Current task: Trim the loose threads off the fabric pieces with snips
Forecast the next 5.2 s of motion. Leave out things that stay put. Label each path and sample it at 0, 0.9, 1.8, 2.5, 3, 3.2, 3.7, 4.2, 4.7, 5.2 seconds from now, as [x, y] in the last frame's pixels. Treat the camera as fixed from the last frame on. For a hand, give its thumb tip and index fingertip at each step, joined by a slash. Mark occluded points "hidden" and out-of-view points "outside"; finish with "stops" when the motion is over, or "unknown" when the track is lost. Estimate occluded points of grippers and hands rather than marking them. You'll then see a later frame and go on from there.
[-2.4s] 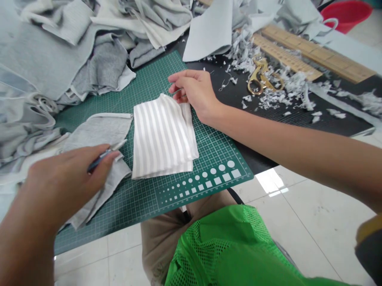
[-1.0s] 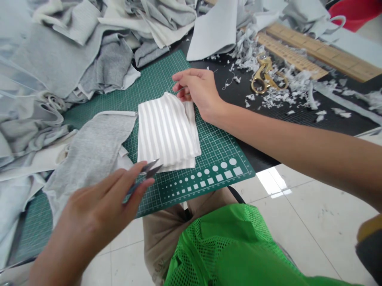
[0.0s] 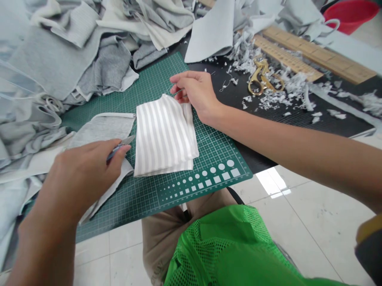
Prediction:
blue-handled thread snips: [121, 145] [126, 120] [151, 120] [160, 170] [131, 125] [121, 140] [160, 159] [129, 132] [163, 153] [130, 144]
left hand: [129, 151]/[125, 146] [134, 126]/[129, 123] [158, 127]/[149, 122] [160, 180]/[158, 168] [138, 131]/[132, 123] [128, 146]/[125, 141] [160, 169]/[158, 159] [139, 137]/[133, 133] [166, 166]/[162, 154] [140, 149]/[133, 138]

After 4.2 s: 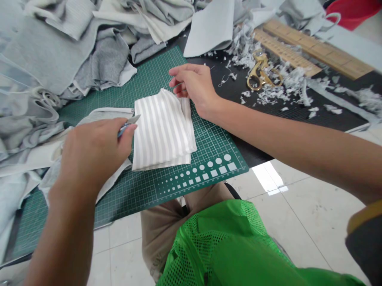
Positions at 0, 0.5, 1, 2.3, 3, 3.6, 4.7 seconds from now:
blue-handled thread snips: [127, 126] [162, 146] [128, 137] [163, 141] [141, 149] [142, 146] [163, 147]
left hand: [138, 130]/[131, 127] [164, 159]/[161, 147] [138, 142]/[132, 131] [165, 150]/[159, 139] [147, 154]/[149, 142] [147, 147]/[151, 140] [163, 157]/[163, 145]
right hand: [179, 80]/[171, 74] [178, 81]/[170, 75] [176, 80]/[173, 74] [178, 80]/[171, 74] [177, 78]/[169, 73] [175, 74]/[170, 71] [175, 73]/[170, 70]

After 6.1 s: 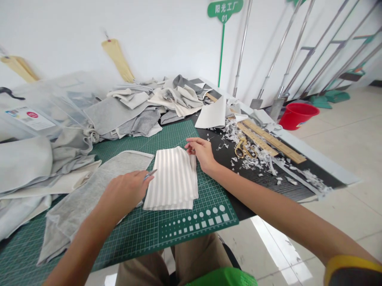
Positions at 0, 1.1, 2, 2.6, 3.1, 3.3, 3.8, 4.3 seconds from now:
blue-handled thread snips: [148, 176] [153, 182] [151, 184] [154, 188] [161, 173] [146, 189] [171, 200] [151, 176]
left hand: [154, 179]/[150, 177] [151, 189]/[149, 186] [155, 186]/[156, 182] [159, 191]/[159, 181] [165, 178]/[162, 172] [149, 196]/[149, 188] [172, 205]/[173, 192] [155, 182]/[153, 172]

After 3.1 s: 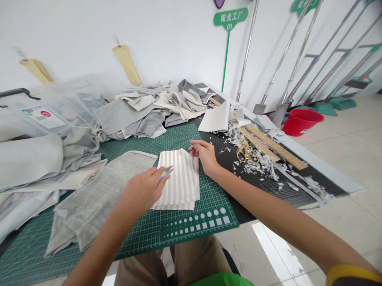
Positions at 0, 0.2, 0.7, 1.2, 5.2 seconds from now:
blue-handled thread snips: [164, 174] [149, 189] [173, 201] [154, 177] [72, 239]
grey knit fabric piece: [100, 197] [100, 197] [100, 197] [100, 197] [145, 186]
left hand: [167, 179]/[164, 173] [152, 196]/[151, 188] [173, 205]/[175, 193] [158, 182]/[156, 173] [88, 227]/[93, 209]
right hand: [194, 147]/[191, 143] [194, 147]/[190, 143] [193, 147]/[190, 143] [194, 147]/[190, 143] [180, 160]/[175, 165]

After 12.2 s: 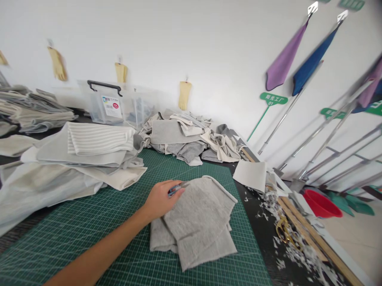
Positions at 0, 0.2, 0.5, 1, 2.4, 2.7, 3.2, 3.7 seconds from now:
blue-handled thread snips: [177, 188] [188, 191] [190, 195] [193, 193] [189, 202] [191, 202] [196, 201] [201, 205]
left hand: [183, 189]/[184, 182] [196, 193]/[196, 190] [194, 197]/[195, 198] [197, 197]/[198, 192] [192, 205]/[194, 202] [194, 205]/[194, 203] [201, 204]/[202, 200] [206, 209]/[208, 205]

